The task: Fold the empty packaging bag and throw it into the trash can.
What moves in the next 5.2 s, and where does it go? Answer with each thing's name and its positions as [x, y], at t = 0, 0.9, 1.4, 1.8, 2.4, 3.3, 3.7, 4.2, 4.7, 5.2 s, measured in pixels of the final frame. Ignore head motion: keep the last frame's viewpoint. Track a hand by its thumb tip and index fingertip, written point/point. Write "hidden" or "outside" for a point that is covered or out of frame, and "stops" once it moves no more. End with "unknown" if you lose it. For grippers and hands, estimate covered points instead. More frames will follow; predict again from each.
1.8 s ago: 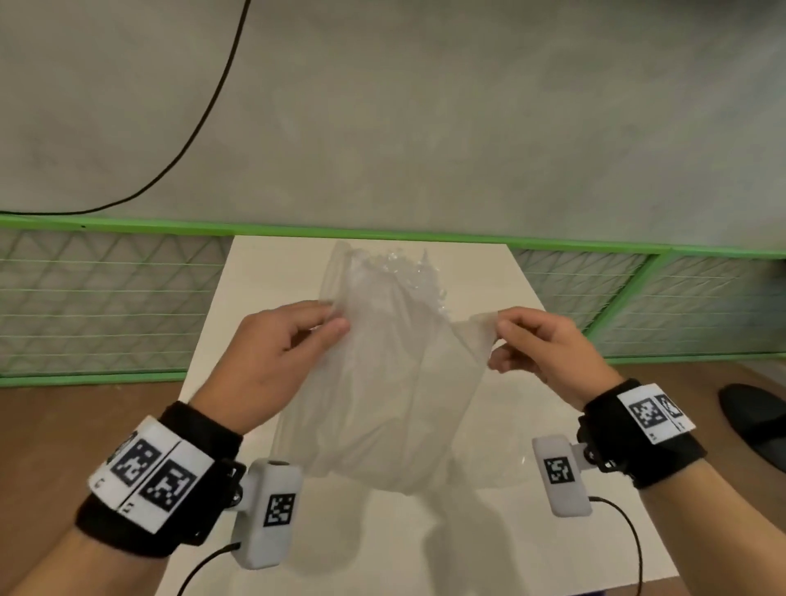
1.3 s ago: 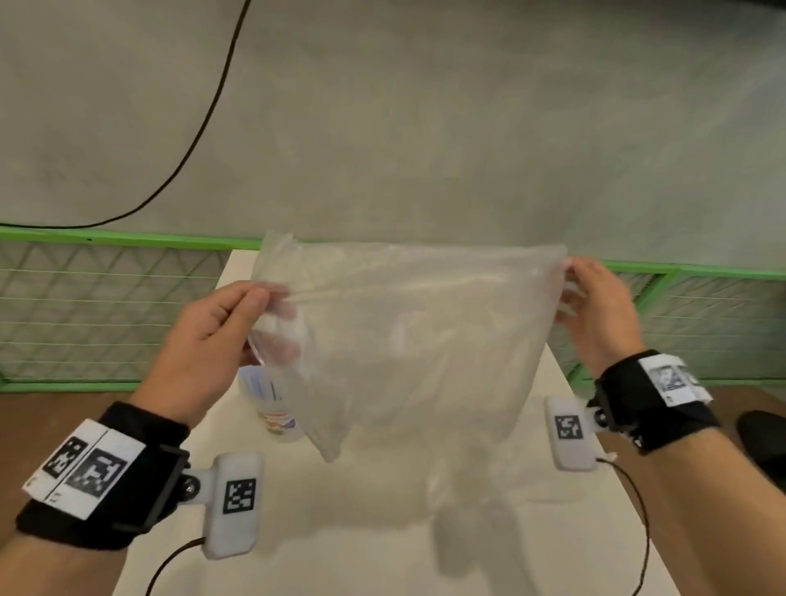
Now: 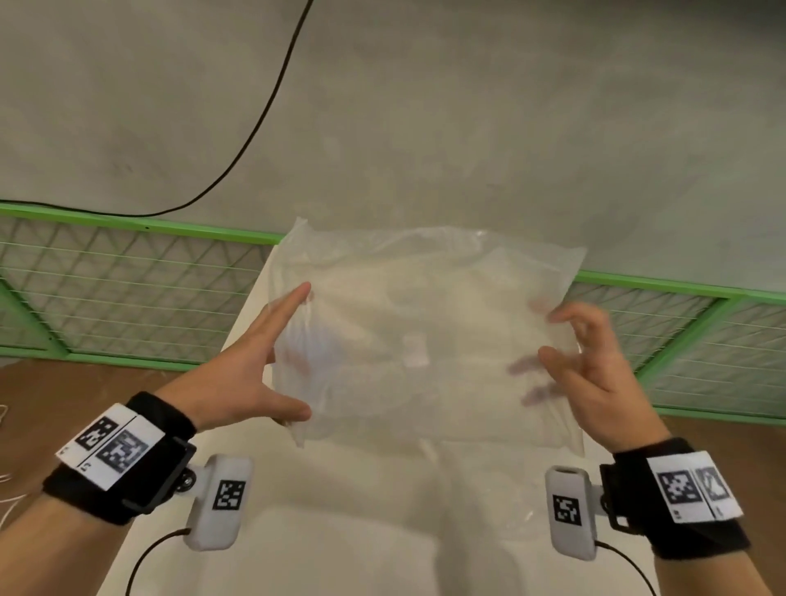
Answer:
translucent plastic packaging bag: [424, 338] [422, 298] [430, 358] [439, 329] [456, 354] [446, 351] [439, 349] [392, 308] [422, 379] [438, 410]
left hand: [314, 418]/[313, 283] [432, 382]/[401, 291] [391, 394]/[378, 265] [389, 392]/[374, 273] [367, 354]/[385, 327] [394, 380]/[404, 344] [405, 422]/[408, 317] [389, 397]/[358, 284] [389, 372]/[393, 338] [369, 363]/[401, 377]
right hand: [542, 352]/[540, 326] [404, 428]/[385, 358] [513, 298]/[497, 289] [482, 319]/[459, 318] [514, 346]/[484, 319] [516, 340]/[476, 302] [504, 342]/[482, 339] [535, 286]/[495, 296] [454, 381]/[436, 374] [475, 379]/[473, 379]

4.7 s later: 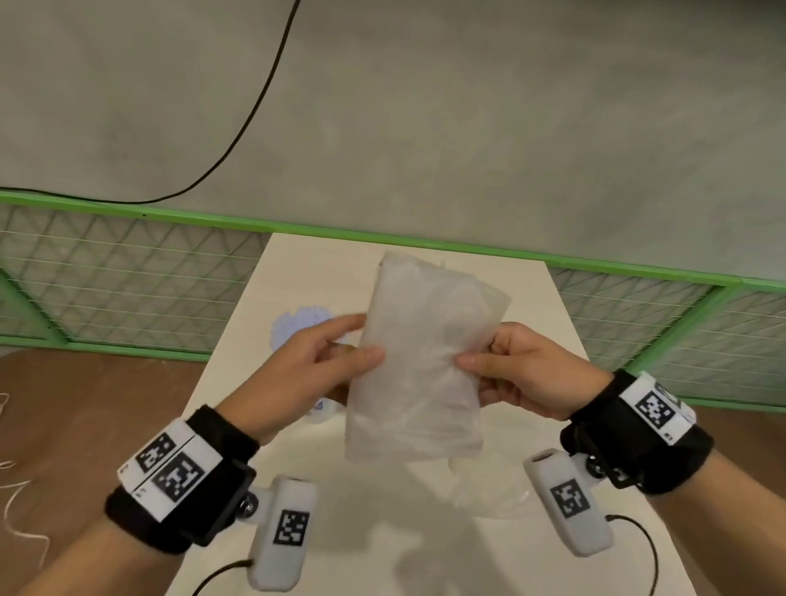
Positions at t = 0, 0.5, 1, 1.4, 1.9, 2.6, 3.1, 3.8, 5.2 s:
translucent plastic packaging bag: [420, 359] [436, 388] [436, 364] [454, 344] [391, 431] [395, 436] [400, 405] [341, 400] [280, 354]
translucent plastic packaging bag: [497, 479] [497, 479] [497, 479] [497, 479] [497, 479] [563, 441] [506, 408] [448, 370] [421, 386]
left hand: [388, 351]/[392, 319] [368, 343]/[399, 355] [407, 382]/[410, 329] [474, 387]/[467, 315] [384, 472]/[395, 405] [423, 480]/[402, 409] [423, 372]/[447, 369] [378, 364]/[388, 354] [296, 301]/[313, 300]
right hand: [452, 361]/[434, 355] [472, 359]/[470, 357] [470, 355]/[455, 318] [484, 293]/[488, 305] [512, 505]/[503, 477] [566, 393]/[560, 396] [532, 366]/[511, 361] [496, 373]/[510, 365] [515, 319]/[531, 303]

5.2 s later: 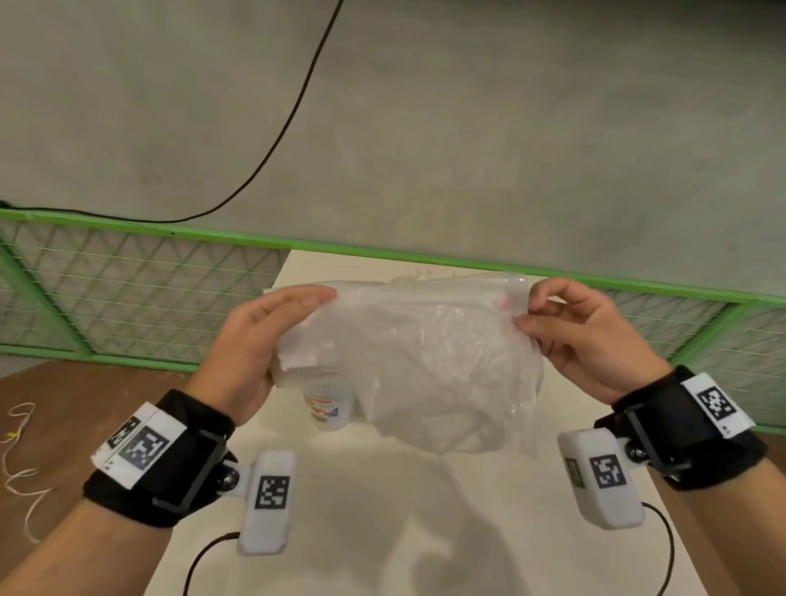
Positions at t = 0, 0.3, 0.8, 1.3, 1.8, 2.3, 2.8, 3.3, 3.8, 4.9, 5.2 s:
translucent plastic packaging bag: [307, 350] [332, 391] [340, 398] [357, 393] [324, 375] [412, 330] [404, 305] [437, 375] [432, 372] [418, 363] [406, 330]
translucent plastic packaging bag: [436, 362] [442, 287] [433, 280] [436, 276] [455, 267] [448, 270] [418, 281] [443, 366] [436, 357] [418, 356] [408, 324]
left hand: [322, 303]/[337, 302] [348, 358]/[364, 337] [352, 316]/[366, 359] [374, 308]/[373, 351] [351, 328]/[345, 338] [405, 332]/[415, 302] [434, 305]/[446, 309] [412, 364]/[449, 350] [407, 351]/[434, 344] [413, 366]/[417, 328] [427, 342]/[407, 317]
right hand: [521, 322]/[535, 307] [534, 287]/[522, 252] [535, 309]/[529, 263] [500, 319]/[509, 224] [534, 329]/[537, 213] [466, 315]/[503, 224] [418, 384]/[415, 243] [479, 352]/[493, 328] [454, 323]/[462, 294] [454, 340]/[406, 318] [417, 313]/[425, 297]

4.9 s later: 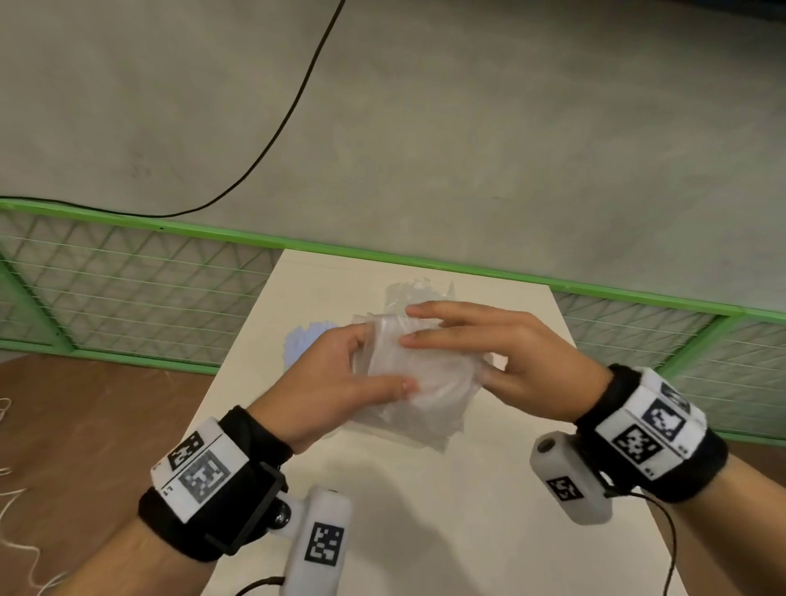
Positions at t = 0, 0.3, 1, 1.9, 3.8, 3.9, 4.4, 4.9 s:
translucent plastic packaging bag: [418, 381] [405, 346] [413, 335] [441, 357] hidden outside hidden hidden
translucent plastic packaging bag: [420, 379] [409, 344] [415, 335] [441, 357] hidden outside hidden hidden
left hand: [413, 385]/[417, 344] [427, 359]/[407, 332] [452, 364]/[428, 305] [429, 355]/[430, 318] unknown
right hand: [454, 357]/[406, 335] [419, 330]/[426, 312] [457, 280]/[450, 315] [480, 288]/[438, 301] unknown

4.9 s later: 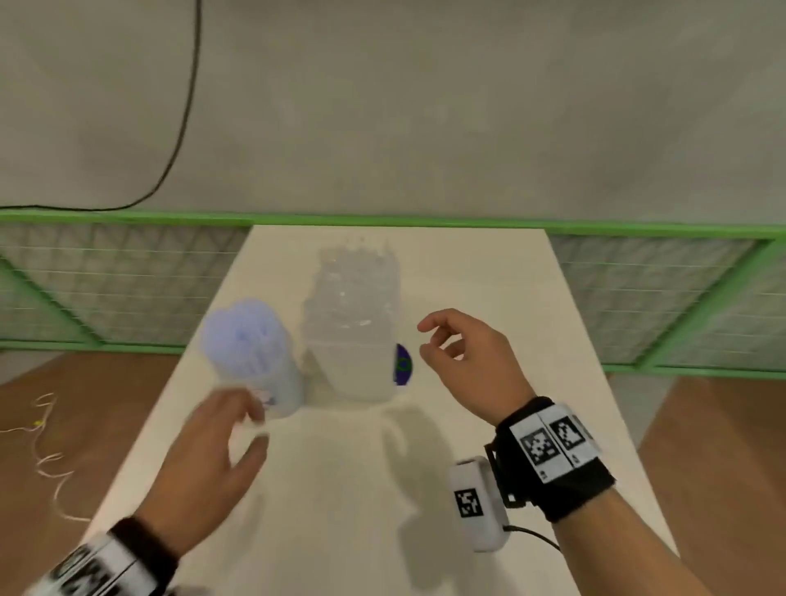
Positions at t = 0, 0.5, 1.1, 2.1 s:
cup of blue straws: [253, 354] [252, 348] [332, 326] [348, 210]
clear container of transparent straws: [354, 320] [337, 315] [438, 309] [404, 188]

